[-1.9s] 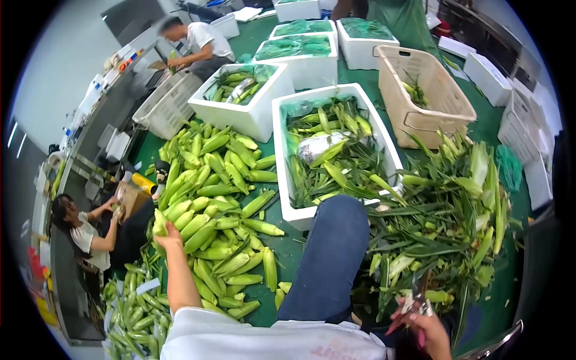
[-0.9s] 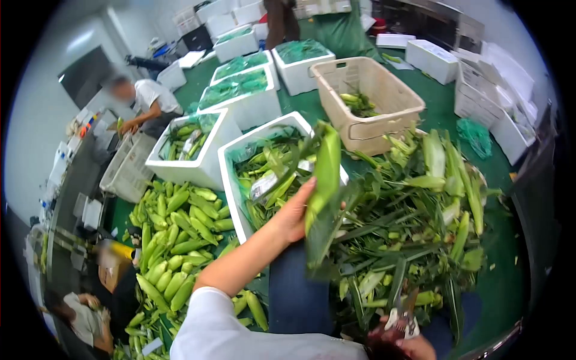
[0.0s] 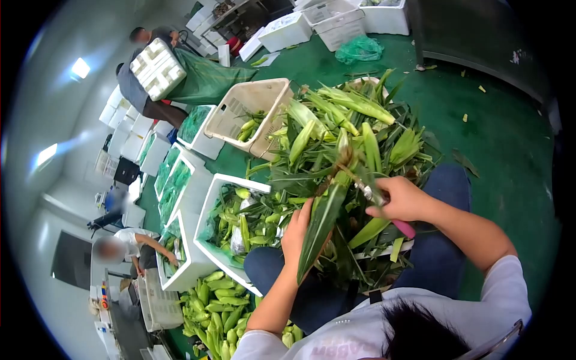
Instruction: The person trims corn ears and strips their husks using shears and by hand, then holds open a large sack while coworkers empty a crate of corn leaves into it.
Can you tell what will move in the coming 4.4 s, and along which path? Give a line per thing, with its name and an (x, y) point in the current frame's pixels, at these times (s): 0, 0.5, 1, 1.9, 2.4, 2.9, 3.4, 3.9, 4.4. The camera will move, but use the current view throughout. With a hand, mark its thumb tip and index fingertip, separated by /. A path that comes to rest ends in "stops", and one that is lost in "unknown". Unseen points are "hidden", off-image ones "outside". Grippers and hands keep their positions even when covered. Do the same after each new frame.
pink-handled shears: (376, 196) (370, 224) (364, 262) (342, 252) (342, 220) (335, 167) (350, 245) (368, 264) hidden
green corn ear: (326, 214) (321, 244) (288, 207) (290, 249) (289, 248) (277, 262) (220, 276) (200, 274) hidden
left hand: (326, 229)/(310, 203) (312, 260)/(322, 227) (281, 203)/(281, 192) (267, 234)/(280, 226) (277, 248)/(292, 233) (262, 274)/(277, 232) (237, 272)/(211, 266) (204, 273)/(198, 271) (238, 189)/(244, 193)
right hand: (372, 213)/(377, 197) (368, 249)/(352, 232) (358, 288)/(352, 261) (346, 273)/(326, 262) (335, 239)/(331, 224) (333, 188)/(330, 170) (345, 266)/(340, 249) (358, 280)/(358, 270) (352, 260)/(354, 251)

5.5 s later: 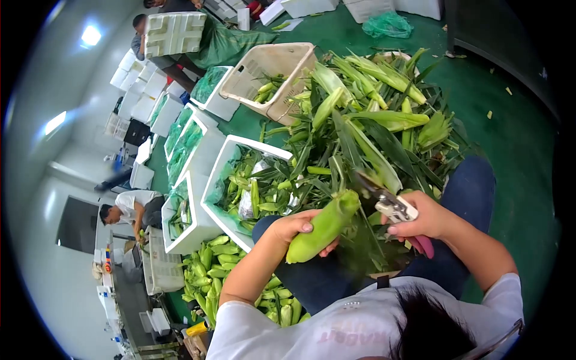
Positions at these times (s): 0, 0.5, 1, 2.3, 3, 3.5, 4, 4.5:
pink-handled shears: (394, 206) (386, 192) (361, 244) (333, 223) (328, 222) (410, 236) outside (351, 209)
green corn ear: (324, 227) (303, 232) (221, 337) hidden hidden hidden hidden hidden
plastic-wrapped ice bottle: (247, 202) (247, 202) (247, 202) (249, 199) (219, 206) (302, 249) outside hidden
left hand: (310, 226)/(345, 224) (289, 221)/(329, 230) (214, 326)/(214, 316) (257, 160)/(257, 161) (212, 197)/(206, 197) (244, 311)/(213, 291) outside (223, 221)/(224, 219)
right hand: (390, 234)/(385, 224) (383, 209)/(377, 206) (363, 245)/(357, 249) (332, 223)/(333, 231) (323, 239)/(318, 233) (418, 222)/(377, 222) unknown

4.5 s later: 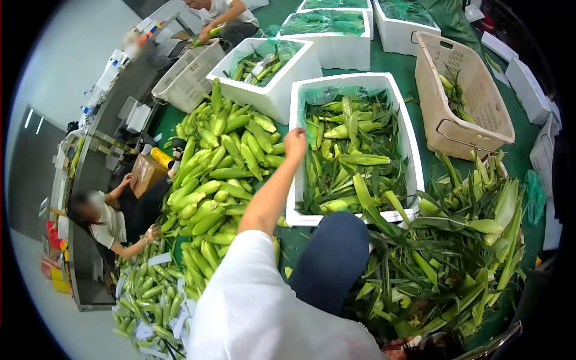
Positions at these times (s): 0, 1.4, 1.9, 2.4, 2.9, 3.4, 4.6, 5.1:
pink-handled shears: (416, 344) (449, 355) (451, 351) (439, 357) (418, 345) (429, 343) (399, 349) (403, 354)
green corn ear: hidden (441, 328) (421, 333) (447, 312) (470, 289) (447, 300) (168, 215) hidden
left hand: (299, 132)/(301, 131) (435, 343)/(455, 307) (431, 336)/(429, 324) (428, 331)/(452, 297) (476, 288)/(476, 260) (441, 278)/(453, 274) (179, 190)/(191, 175) (350, 144)/(344, 129)
right hand: (442, 305)/(432, 289) (439, 359)/(468, 336) (441, 359)/(435, 354) outside/(432, 349) (401, 353)/(419, 333) (415, 342)/(444, 329) outside/(392, 341) (395, 345)/(393, 324)

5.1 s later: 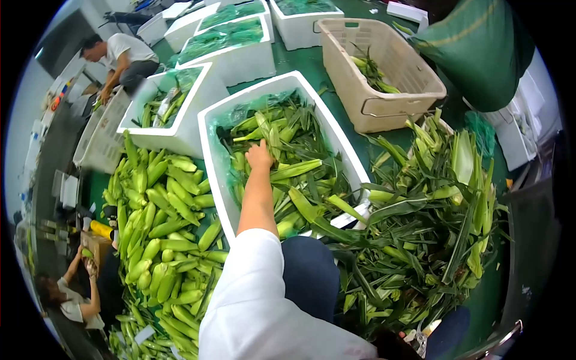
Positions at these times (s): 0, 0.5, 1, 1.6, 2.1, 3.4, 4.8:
pink-handled shears: (419, 340) (418, 334) (457, 321) (453, 339) (435, 339) (472, 301) (398, 355)
green corn ear: (264, 130) (313, 180) (443, 303) (424, 320) (452, 302) (297, 359) hidden
left hand: (274, 158)/(263, 146) (276, 182)/(324, 185) (429, 328)/(447, 281) (417, 340)/(428, 302) (448, 328)/(451, 292) (286, 340)/(346, 319) (266, 242)/(280, 231)
right hand: (407, 338)/(395, 319) (412, 351)/(403, 325) (448, 342)/(457, 303) (442, 358)/(442, 336) (421, 358)/(429, 334) (488, 300)/(466, 293) outside/(384, 348)

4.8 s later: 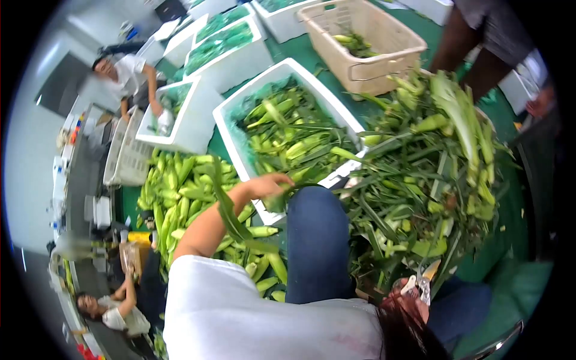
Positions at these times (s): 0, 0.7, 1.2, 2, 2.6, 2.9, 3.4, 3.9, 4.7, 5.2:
pink-handled shears: (419, 284) (429, 309) (395, 249) (486, 258) (428, 318) (413, 329) (403, 340) (393, 335) (379, 297) (399, 286)
bunch of loose corn leaves: (243, 214) (501, 126) hidden hidden hidden hidden hidden hidden hidden hidden
green corn ear: hidden hidden hidden hidden (272, 133) (232, 159) (274, 125) (309, 139) (313, 144) (333, 142)
left hand: (283, 193)/(294, 183) (499, 144)/(506, 111) (275, 153)/(274, 146) (284, 138)/(287, 138) (273, 142)/(263, 137) (264, 164)/(274, 156) (255, 117)/(274, 108) (282, 130)/(309, 123) (290, 133)/(312, 132) (320, 123)/(338, 125)
right hand: (419, 297)/(404, 280) (410, 313)/(417, 302) (392, 261)/(396, 230) (488, 262)/(465, 251) (410, 337)/(402, 313) (399, 350)/(389, 323) (389, 356)/(384, 332) (386, 352)/(377, 324) (383, 299)/(366, 294) (391, 291)/(384, 284)

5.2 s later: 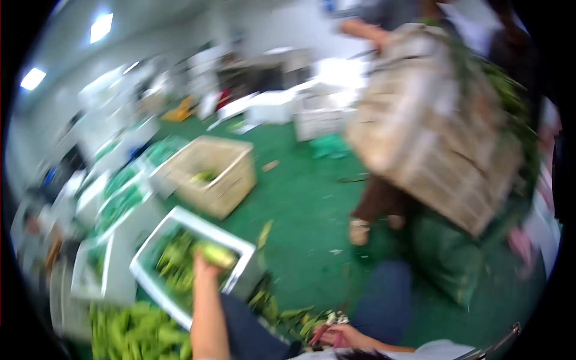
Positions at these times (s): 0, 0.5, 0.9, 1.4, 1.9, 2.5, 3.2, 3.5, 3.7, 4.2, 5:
pink-handled shears: (333, 321) (334, 325) (497, 261) (517, 182) (516, 210) (505, 234) (524, 252) (517, 254) (506, 263) (504, 277) (522, 257)
cream slotted crate of corn leaves: (436, 130) (436, 130) (436, 130) (423, 143) (441, 143) (436, 154) (479, 146) (479, 135) (474, 131) (473, 134) (470, 135)
large green woven sack: (455, 247) (455, 247) (455, 247) (496, 207) (493, 219) (498, 232) (512, 241) (514, 236) (509, 242) (511, 247) (521, 236)
left hand: (199, 244)/(211, 241) (201, 244)/(215, 244) (219, 253)/(224, 257) (433, 218)/(429, 209) (447, 205)/(439, 198) (432, 212)/(427, 204) (478, 182)/(451, 150) (484, 166)/(461, 131) (488, 152)/(469, 112) (489, 128)/(470, 89) (463, 142)/(439, 113)
right hand: (328, 328)/(319, 328) (328, 324)/(321, 331) (491, 253)/(491, 256) (509, 172)/(513, 171) (510, 207)/(511, 201) (497, 229)/(500, 225) (519, 245)/(522, 243) (513, 247)/(514, 244) (499, 257)/(498, 255) (497, 270)/(497, 266) (519, 249)/(518, 241)

